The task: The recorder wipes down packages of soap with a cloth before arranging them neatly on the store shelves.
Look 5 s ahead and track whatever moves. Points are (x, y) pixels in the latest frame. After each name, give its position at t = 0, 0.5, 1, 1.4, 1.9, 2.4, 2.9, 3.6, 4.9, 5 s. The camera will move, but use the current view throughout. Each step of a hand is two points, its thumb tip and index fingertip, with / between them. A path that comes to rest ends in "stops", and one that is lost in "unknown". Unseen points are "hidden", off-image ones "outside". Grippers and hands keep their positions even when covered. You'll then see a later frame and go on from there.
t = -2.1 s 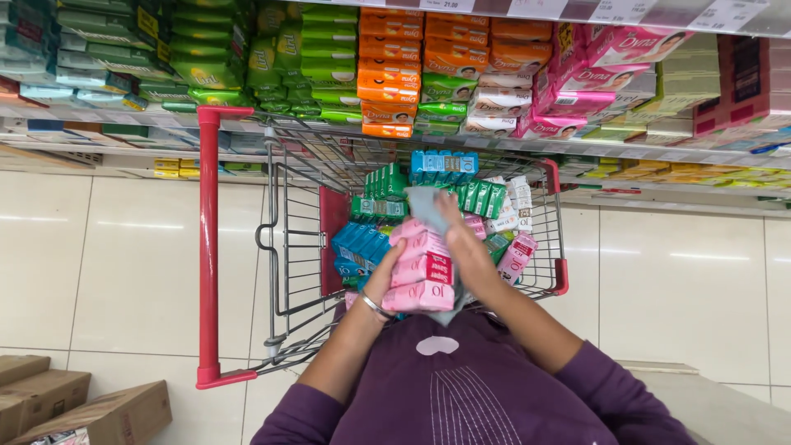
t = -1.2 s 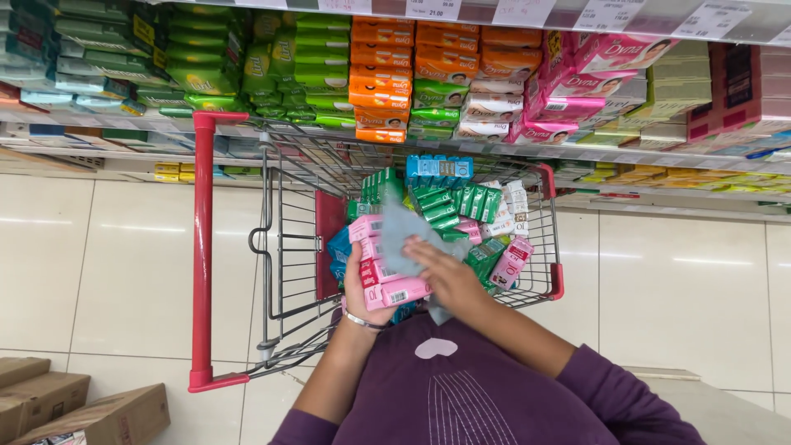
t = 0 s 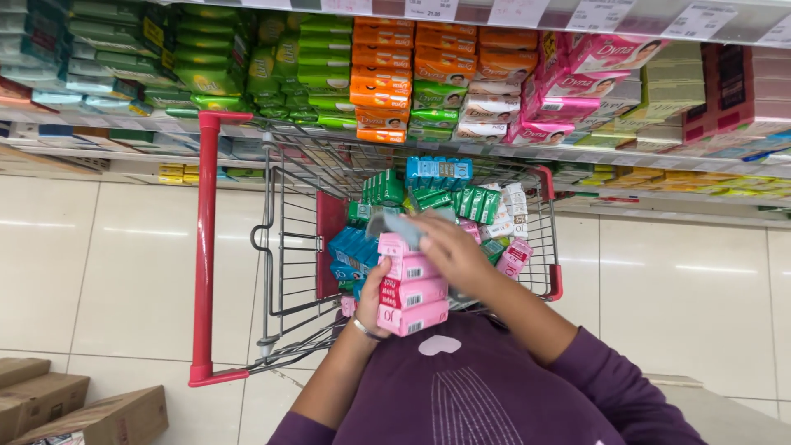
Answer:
pink soap multipack: (412, 284) (401, 270) (373, 242) (378, 246) (382, 247) (395, 245) (419, 213) (414, 3) outside outside
grey cloth: (405, 225) (429, 234) (421, 267) (413, 265) (417, 268) (432, 286) (416, 269) (397, 247) stops
left hand: (387, 260)/(417, 252) (361, 247)/(402, 236) (353, 233)/(376, 218) (366, 234)/(390, 224) (366, 236)/(392, 226) (368, 240)/(392, 228) (401, 226)/(424, 214) (431, 115)/(355, 3) outside outside
right hand: (420, 248)/(407, 224) (431, 237)/(419, 221) (426, 272)/(416, 245) (410, 246)/(402, 213) (415, 248)/(409, 219) (442, 272)/(419, 257) (414, 261)/(439, 204) (429, 115)/(420, 50) outside outside

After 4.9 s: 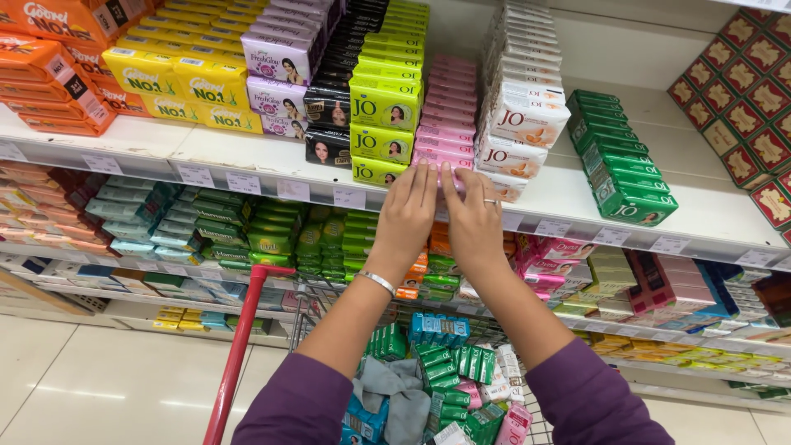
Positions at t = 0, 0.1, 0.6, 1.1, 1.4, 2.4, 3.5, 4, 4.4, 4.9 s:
pink soap multipack: (442, 163) (444, 154) (443, 132) (443, 128) (439, 141) hidden hidden hidden hidden hidden
grey cloth: (398, 393) (398, 393) (398, 393) (398, 393) (398, 393) (398, 393) (401, 382) (429, 371) (441, 402) (423, 419)
green soap multipack: (450, 407) (450, 407) (450, 407) (450, 407) (450, 407) (438, 410) (357, 400) (401, 387) (414, 422) (403, 390)
left hand: (429, 198)/(430, 167) (430, 191)/(433, 159) (429, 179)/(434, 138) (430, 177)/(426, 142) (432, 225)/(433, 197) (446, 434)/(428, 408) (340, 395)/(363, 380) (394, 372)/(403, 370) (412, 400)/(418, 393) (381, 370)/(398, 356)
right hand: (455, 206)/(446, 168) (454, 196)/(447, 159) (444, 155)/(447, 128) (438, 151)/(443, 124) (440, 222)/(431, 189) (448, 422)/(448, 393) (389, 428)/(392, 411) (432, 381)/(430, 366) (434, 381)/(438, 364) (421, 414)/(416, 389)

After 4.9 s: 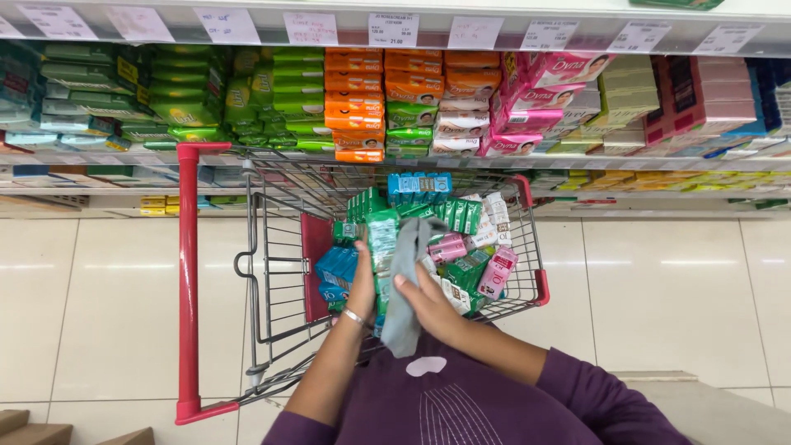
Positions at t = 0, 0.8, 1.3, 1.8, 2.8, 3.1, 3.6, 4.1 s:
grey cloth: (407, 282) (405, 269) (418, 268) (417, 283) (419, 281) (413, 266) (410, 272) (411, 260)
green soap multipack: (384, 257) (377, 283) (390, 300) (385, 294) (380, 276) (368, 281) (370, 278) (382, 284)
left hand: (357, 241)/(377, 225) (366, 265)/(391, 264) (380, 281)/(406, 283) (374, 277)/(397, 284) (353, 261)/(383, 257) (351, 268)/(378, 267) (357, 263)/(378, 260) (368, 272)/(386, 267)
right hand: (402, 278)/(398, 254) (399, 283)/(403, 279) (406, 281)/(402, 271) (412, 272)/(413, 266) (417, 256)/(408, 248) (406, 269)/(415, 271) (397, 296)/(396, 285) (396, 254)/(388, 256)

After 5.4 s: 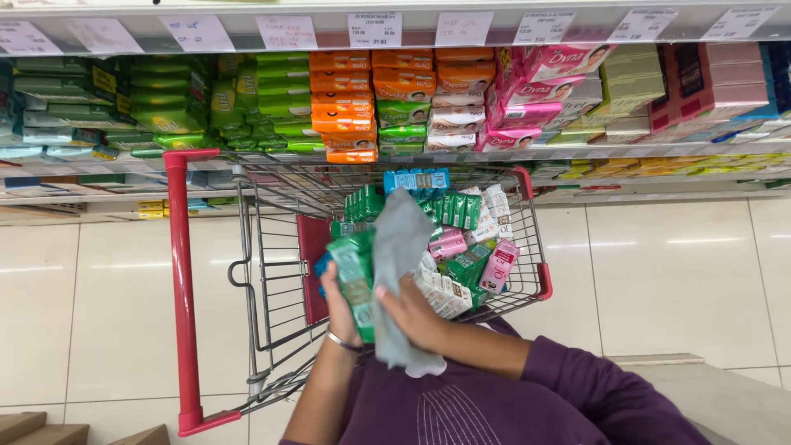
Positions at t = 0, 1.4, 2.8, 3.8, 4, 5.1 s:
grey cloth: (400, 272) (384, 296) (398, 267) (400, 260) stops
green soap multipack: (355, 284) (352, 264) (358, 270) (450, 206) (533, 154) (665, 1)
left hand: (329, 264)/(364, 255) (326, 275)/(343, 259) (340, 265)/(352, 255) (440, 224)/(409, 186) (521, 197)/(482, 130) (645, 77)/outside
right hand: (385, 285)/(392, 261) (371, 264)/(378, 269) (400, 278)/(410, 262) (456, 266)/(461, 203) (522, 232)/(550, 166) (644, 78)/outside

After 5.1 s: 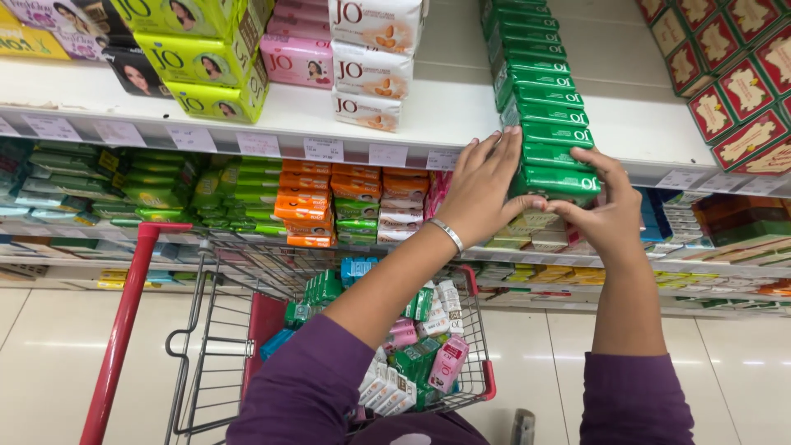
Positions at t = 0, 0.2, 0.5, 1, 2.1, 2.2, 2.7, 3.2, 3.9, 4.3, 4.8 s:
grey cloth: (318, 345) (318, 345) (318, 345) (318, 345) (318, 345) (318, 345) (320, 354) (290, 357) (292, 374) (284, 353) (267, 396)
green soap multipack: (554, 151) (548, 133) (539, 112) (535, 102) (511, 133) stops
blue soap multipack: (277, 345) (277, 345) (277, 345) (277, 345) (277, 345) (277, 345) (307, 348) (299, 358) (289, 355) (314, 374) (301, 374)
left hand: (542, 204)/(516, 125) (541, 180)/(507, 110) (530, 150)/(502, 92) (522, 136)/(494, 102) (371, 309)/(357, 285) (350, 330)/(334, 308) (335, 355)/(327, 370) (334, 357)/(338, 365) (332, 384)/(338, 339) (333, 351)/(356, 347) (340, 354)/(359, 341)
right hand: (545, 204)/(577, 154) (539, 185)/(567, 127) (530, 155)/(558, 103) (519, 139)/(553, 85) (382, 297)/(379, 278) (363, 325)/(358, 303) (376, 349)/(371, 312) (347, 366)/(345, 344) (371, 344)/(367, 324) (377, 335)/(372, 313) (361, 380)/(347, 367)

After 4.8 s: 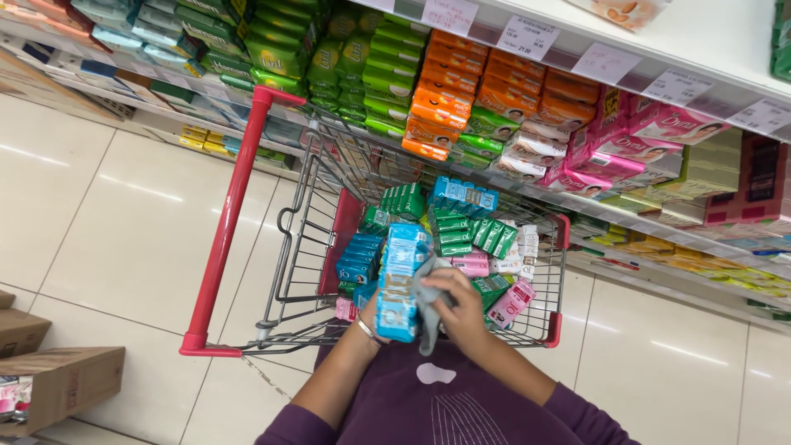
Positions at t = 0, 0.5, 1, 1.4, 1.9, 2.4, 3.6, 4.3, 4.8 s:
grey cloth: (429, 300) (433, 282) (432, 295) (447, 291) (435, 310) (434, 301) (428, 290) (423, 287) (411, 280)
blue soap multipack: (403, 282) (399, 291) (401, 304) (409, 308) (409, 305) (408, 298) (388, 292) (387, 293) (367, 273)
left hand: (406, 269)/(426, 262) (369, 259)/(414, 263) (371, 275)/(417, 269) (369, 269)/(423, 262) (389, 274)/(419, 279) (376, 259)/(416, 260) (353, 254)/(394, 254) (351, 255)/(393, 249) (333, 255)/(368, 243)
right hand: (430, 300)/(422, 284) (435, 277)/(429, 260) (438, 284)/(421, 273) (449, 277)/(436, 264) (434, 292)/(421, 281) (431, 289)/(422, 272) (406, 320)/(392, 304) (414, 306)/(401, 292) (411, 311)/(391, 291)

